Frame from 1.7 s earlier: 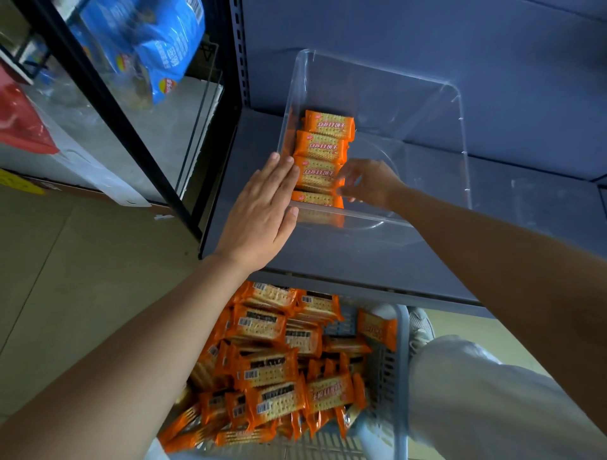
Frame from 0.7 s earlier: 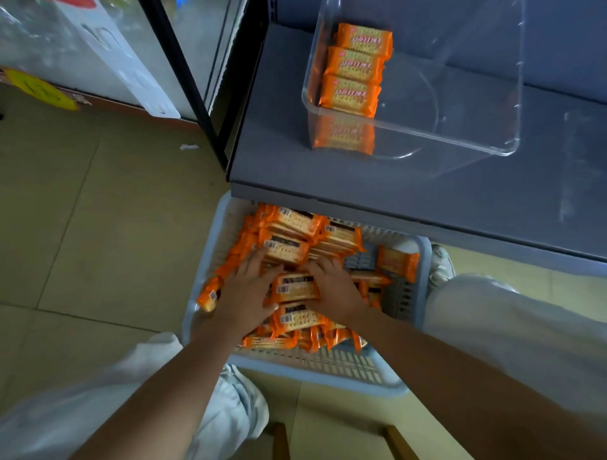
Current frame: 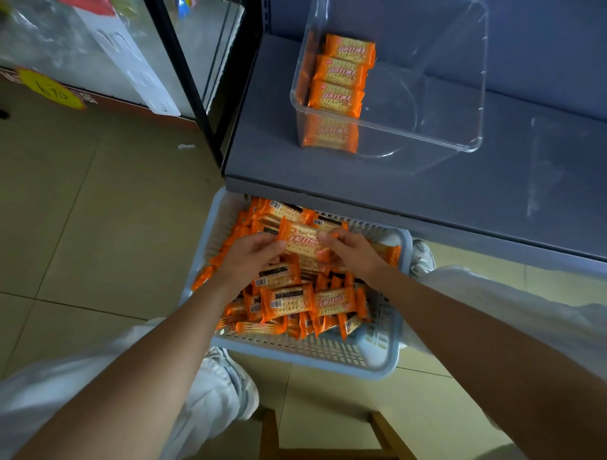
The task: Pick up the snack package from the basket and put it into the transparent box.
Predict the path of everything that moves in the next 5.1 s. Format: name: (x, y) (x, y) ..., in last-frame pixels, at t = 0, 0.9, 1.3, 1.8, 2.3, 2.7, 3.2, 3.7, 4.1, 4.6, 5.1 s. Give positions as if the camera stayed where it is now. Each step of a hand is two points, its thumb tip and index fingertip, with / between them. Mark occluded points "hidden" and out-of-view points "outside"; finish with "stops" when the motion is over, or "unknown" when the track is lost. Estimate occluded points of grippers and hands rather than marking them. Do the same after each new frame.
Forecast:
orange cracker packet: (303, 239) (291, 248) (260, 254) (264, 253) (260, 252) hidden hidden hidden hidden hidden hidden
orange cracker packet: (311, 260) (311, 260) (311, 260) (304, 260) (296, 247) (276, 252) (273, 251) (287, 223) (369, 88) (407, 64) (392, 75)
left hand: (283, 242)/(288, 246) (277, 264)/(277, 261) (243, 259)/(239, 267) (256, 261)/(242, 261) (283, 260)/(288, 274) (259, 264)/(249, 257) (261, 252)/(251, 252) (277, 222)/(274, 220) (305, 112)/(300, 93) (338, 63)/(334, 41) (337, 64)/(336, 46)
right hand: (315, 236)/(316, 250) (308, 252)/(316, 240) (279, 312)/(278, 286) (292, 271)/(297, 250) (296, 250)/(296, 231) (296, 268)/(296, 239) (287, 262)/(291, 230) (299, 247)/(295, 206) (380, 126)/(392, 67) (408, 75)/(427, 51) (399, 88)/(410, 65)

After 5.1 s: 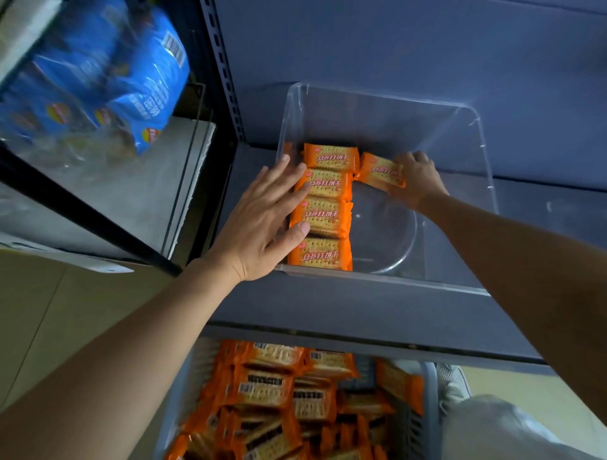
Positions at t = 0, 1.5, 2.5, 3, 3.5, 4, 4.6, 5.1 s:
orange cracker packet: outside outside (342, 441) (302, 449) (249, 453) (261, 451) hidden hidden
orange cracker packet: hidden hidden hidden hidden (309, 406) (323, 412) (304, 451) (287, 451)
left hand: (312, 215)/(311, 179) (294, 426)/(301, 387) outside/(305, 453) (282, 459)/(286, 449) (234, 456)/(228, 439) (249, 450)/(241, 430) (298, 444)/(287, 433) outside/(262, 452)
right hand: (391, 189)/(399, 163) (358, 407)/(349, 394) (343, 454)/(350, 442) (331, 441)/(334, 426) (291, 447)/(302, 431) (340, 424)/(354, 418) outside/(300, 458) (317, 447)/(315, 430)

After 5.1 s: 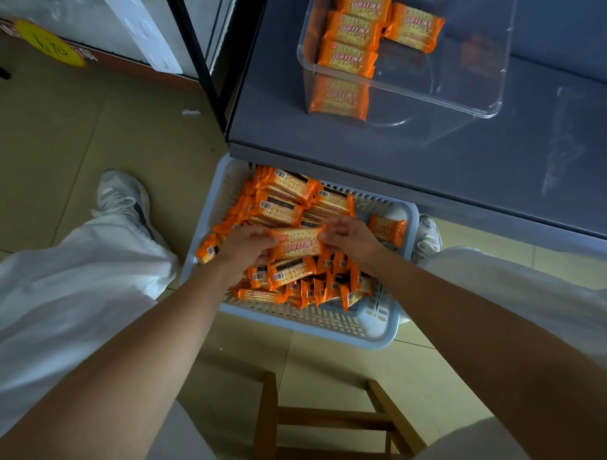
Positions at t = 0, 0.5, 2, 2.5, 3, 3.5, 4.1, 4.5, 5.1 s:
orange cracker packet: (296, 243) (294, 247) (345, 141) (426, 20) (406, 54) (402, 51) stops
left hand: (281, 240)/(279, 235) (259, 252)/(248, 239) (335, 130)/(332, 131) (350, 19)/outside (342, 43)/(340, 27) (339, 41)/(341, 26) (344, 39)/(337, 32) (313, 131)/(315, 129) (277, 223)/(286, 191)
right hand: (320, 237)/(320, 227) (314, 238)/(317, 231) (360, 168)/(358, 115) (430, 47)/(440, 0) (410, 73)/(423, 40) (407, 72)/(422, 31) (408, 36)/(405, 30) (348, 96)/(346, 107) (328, 222)/(334, 193)

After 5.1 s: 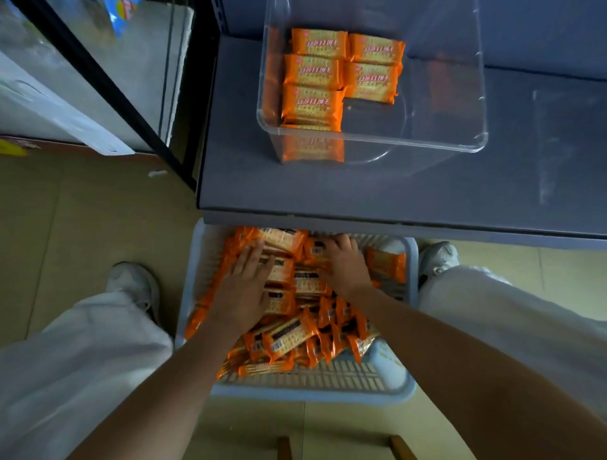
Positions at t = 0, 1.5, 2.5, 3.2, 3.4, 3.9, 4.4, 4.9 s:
orange cracker packet: hidden (266, 281) (269, 299) (274, 301) (281, 304) (273, 303) (264, 301) (270, 304)
orange cracker packet: (318, 250) (318, 250) (328, 260) (341, 274) (332, 279) (308, 306) (296, 312) (298, 288)
left hand: (268, 286)/(272, 248) (252, 284)/(250, 284) (260, 297)/(258, 298) (262, 303)/(253, 299) (276, 301)/(268, 284) (299, 322)/(300, 299) (275, 323)/(273, 312) (252, 303)/(252, 301)
right hand: (323, 269)/(323, 236) (317, 272)/(316, 238) (329, 280)/(328, 249) (348, 264)/(335, 260) (340, 272)/(332, 265) (327, 289)/(321, 275) (304, 334)/(298, 299) (306, 302)/(304, 272)

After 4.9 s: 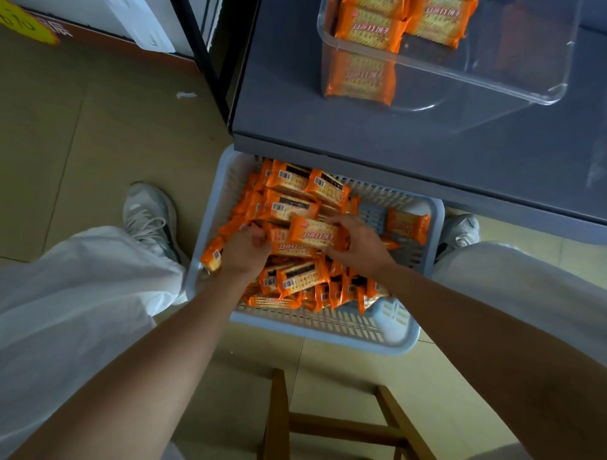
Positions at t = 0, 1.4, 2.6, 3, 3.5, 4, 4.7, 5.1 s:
orange cracker packet: (317, 233) outside (434, 48) stops
orange cracker packet: hidden (290, 209) (290, 209) (290, 209) (290, 209) (302, 217) (303, 238) (315, 219)
left hand: (271, 240)/(270, 239) (374, 6)/outside (364, 31)/outside (333, 71)/(337, 51) (275, 226)/(276, 193) (286, 221)/(286, 201) (293, 227)/(295, 209) (305, 238)/(302, 232)
right hand: (324, 247)/(327, 218) (496, 25)/outside (440, 72)/(453, 26) (420, 5)/(415, 9) (316, 211)/(323, 201) (322, 203)/(323, 201) (321, 229)/(320, 211) (327, 217)/(332, 210)

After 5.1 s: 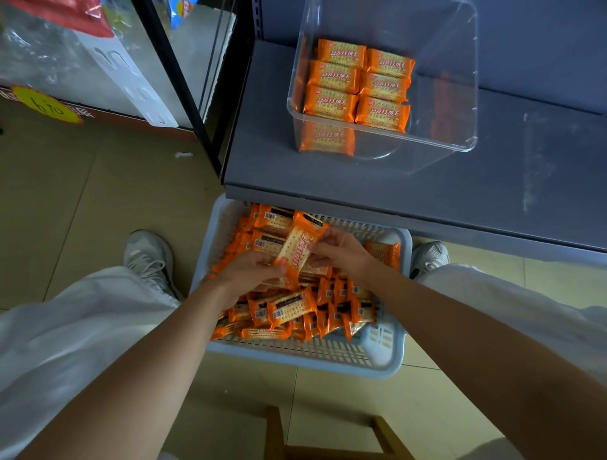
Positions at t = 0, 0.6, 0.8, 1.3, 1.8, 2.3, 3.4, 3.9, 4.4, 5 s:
orange cracker packet: (297, 250) (255, 272) (257, 271) (276, 272) hidden hidden hidden hidden hidden hidden
orange cracker packet: hidden (288, 277) (288, 277) (322, 265) (301, 263) (297, 281) (297, 263) (314, 235) (380, 99) (392, 126)
left hand: (289, 267)/(286, 263) (243, 266)/(238, 262) (243, 264)/(236, 261) (270, 271)/(260, 266) (292, 264)/(296, 258) (283, 278)/(284, 278) (280, 261)/(273, 261) (298, 225)/(293, 221) (348, 84)/(351, 85) (325, 112)/(321, 93)
right hand: (307, 249)/(311, 242) (291, 274)/(291, 259) (295, 273)/(295, 266) (330, 255)/(333, 253) (314, 251)/(307, 245) (304, 295)/(302, 270) (300, 279)/(298, 245) (317, 259)/(317, 207) (388, 133)/(389, 72) (407, 142)/(402, 114)

